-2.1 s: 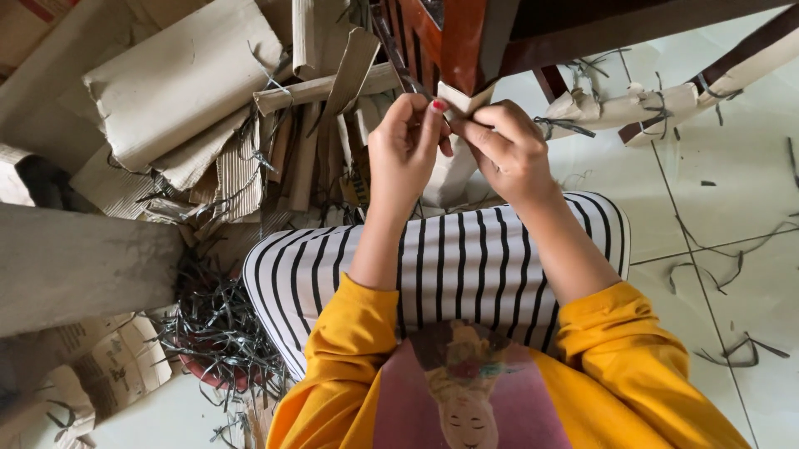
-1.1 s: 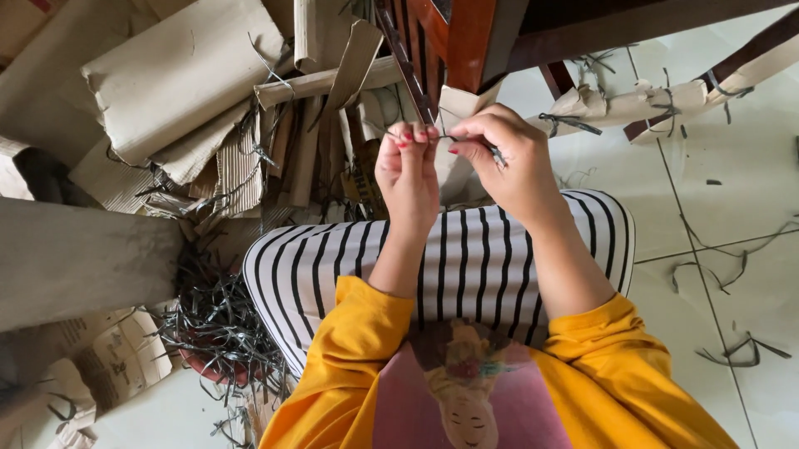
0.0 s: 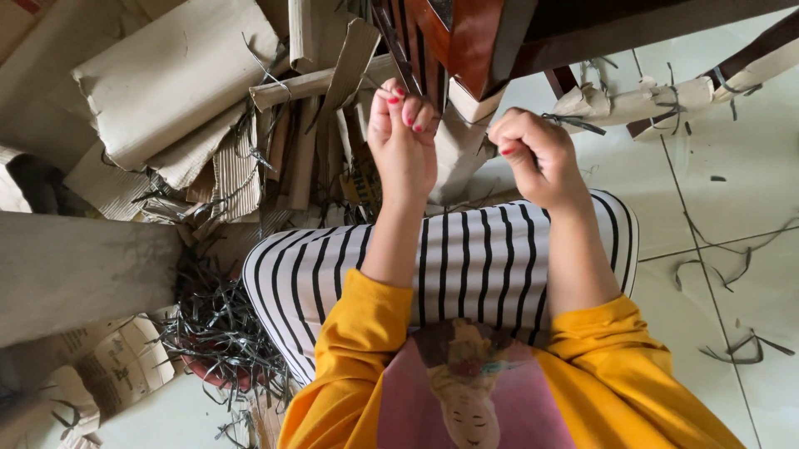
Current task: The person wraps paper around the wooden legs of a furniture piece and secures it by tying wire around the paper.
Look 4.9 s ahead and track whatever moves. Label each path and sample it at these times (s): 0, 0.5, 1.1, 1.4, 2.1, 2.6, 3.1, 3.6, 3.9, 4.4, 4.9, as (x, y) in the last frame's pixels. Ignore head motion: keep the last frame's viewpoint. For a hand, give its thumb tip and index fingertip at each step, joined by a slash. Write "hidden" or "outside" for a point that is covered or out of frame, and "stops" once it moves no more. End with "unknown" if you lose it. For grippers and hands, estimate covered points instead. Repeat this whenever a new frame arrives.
gray plastic tie strip: (459, 121) (462, 124) (480, 136) (479, 133) (468, 123) (466, 125) (463, 126) (461, 131) (457, 134) (464, 129) (479, 114)
left hand: (397, 96)/(401, 92) (440, 138)/(438, 120) (471, 124)/(473, 132) (470, 133)/(477, 131) (460, 127)/(450, 90) (460, 135)/(434, 141) (453, 130)/(433, 147) (461, 135)/(422, 109) (447, 130)/(413, 122) (423, 122)/(411, 135) (425, 164)/(417, 152)
right hand: (504, 140)/(508, 153) (481, 135)/(482, 146) (479, 154)/(482, 159) (478, 163)/(481, 171) (483, 125)/(477, 120) (482, 130)/(470, 122) (475, 131)/(467, 129) (470, 136)/(466, 133) (460, 141)/(456, 139) (488, 129)/(485, 130) (475, 202)/(461, 200)

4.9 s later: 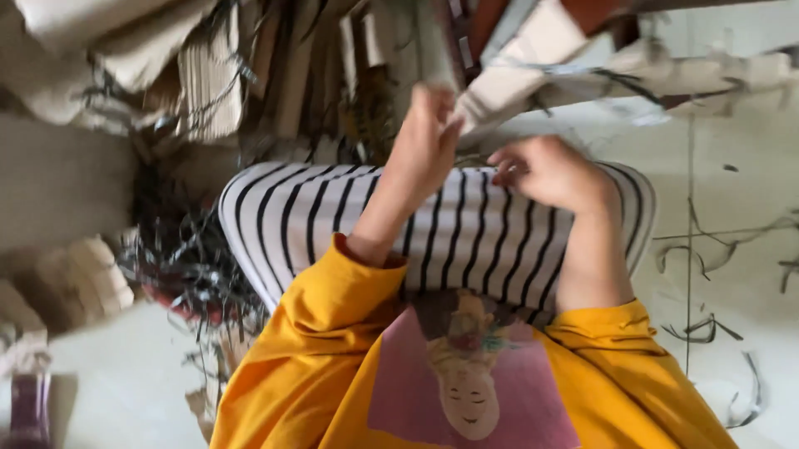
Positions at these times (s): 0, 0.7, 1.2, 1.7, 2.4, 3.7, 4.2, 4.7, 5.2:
thin dark tie scrap: hidden (392, 137) (404, 150) (351, 136) (372, 131) (371, 109) hidden hidden hidden
gray plastic tie strip: hidden hidden hidden hidden hidden hidden hidden (376, 122) (440, 134)
left hand: (459, 119)/(450, 102) (427, 219)/(428, 225) (430, 209)/(427, 226) (433, 215)/(433, 216) (424, 217)/(426, 216) (443, 236)/(442, 237) (434, 233)/(436, 232) (429, 194)/(408, 203) (436, 158)/(438, 154)
right hand: (507, 171)/(490, 166) (403, 141)/(403, 132) (412, 155)/(414, 149) (349, 131)/(342, 130) (365, 124)/(362, 97) (391, 125)/(380, 109) (428, 131)/(427, 118) (386, 121)/(386, 118) (442, 132)/(447, 138)

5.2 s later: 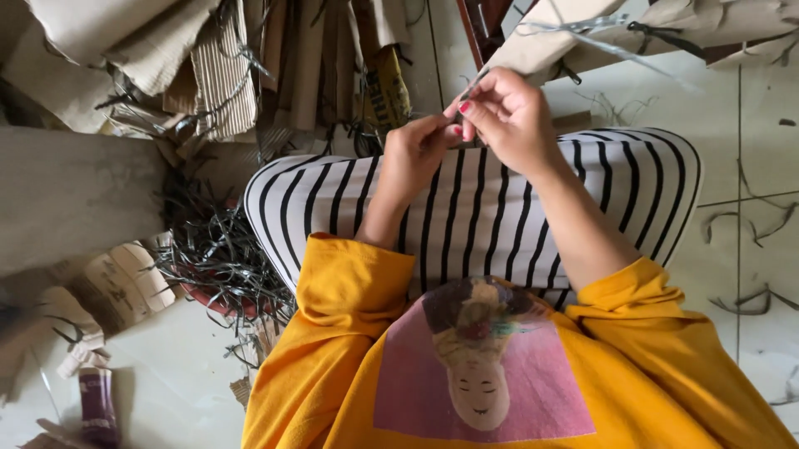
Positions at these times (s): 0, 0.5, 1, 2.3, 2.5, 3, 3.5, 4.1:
gray plastic tie strip: (459, 106) (403, 109) (444, 122) (593, 20) (604, 7) (597, 2) (575, 28) (557, 47)
left hand: (457, 133)/(458, 129) (319, 96)/(286, 74) (428, 110)/(445, 100) (523, 127)/(506, 70) (504, 122)/(482, 66) (442, 115)/(428, 88) (493, 98)/(488, 61) (462, 79)/(467, 51)
right hand: (462, 104)/(468, 111) (465, 116)/(458, 111) (454, 133)/(450, 125) (643, 31)/(638, 27) (655, 20)/(654, 16) (625, 12)/(626, 8) (582, 27)/(587, 14) (562, 27)/(562, 40)

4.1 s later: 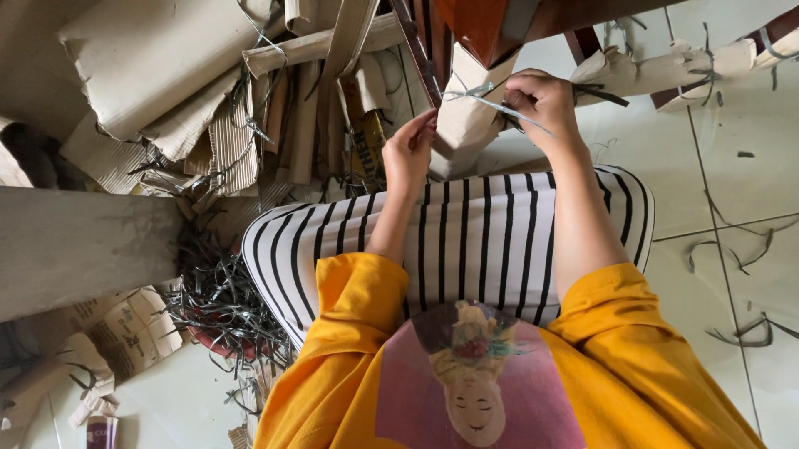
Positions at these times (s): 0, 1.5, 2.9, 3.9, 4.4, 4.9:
gray plastic tie strip: (502, 102) (470, 149) (458, 142) (448, 136) (457, 154) (453, 145)
left hand: (428, 132)/(430, 110) (433, 158)/(433, 161) (459, 153)/(467, 157) (443, 133)/(428, 121) (461, 159)/(461, 155) (430, 135)/(442, 144)
right hand: (500, 87)/(505, 97) (498, 142)/(494, 138) (461, 158)/(461, 154) (465, 141)/(456, 147) (464, 159)/(463, 157) (468, 156)/(469, 152)

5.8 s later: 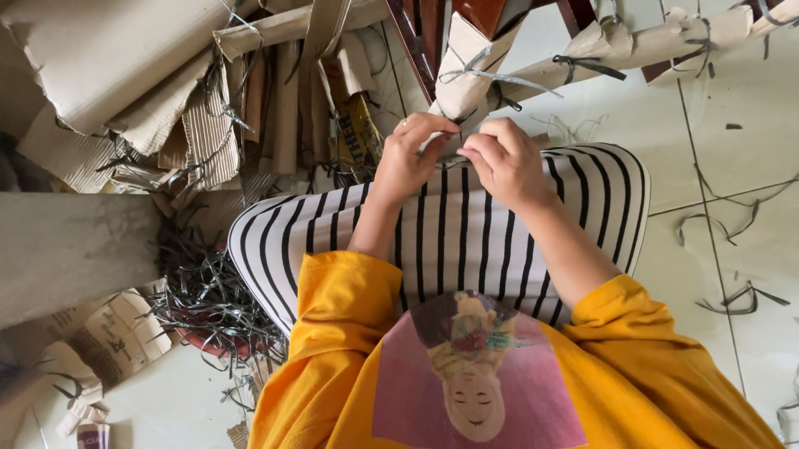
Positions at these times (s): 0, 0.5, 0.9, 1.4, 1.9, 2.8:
gray plastic tie strip: (458, 135) (452, 124) stops
left hand: (451, 136)/(454, 131) (454, 139)/(449, 125) (447, 129)/(451, 127) (447, 127)/(444, 117) (445, 135)/(425, 112) (443, 134)/(424, 135)
right hand: (463, 147)/(469, 146) (445, 128)/(449, 131) (449, 127)/(455, 130) (455, 135)/(451, 136) (458, 128)/(452, 128) (462, 128)/(449, 126)

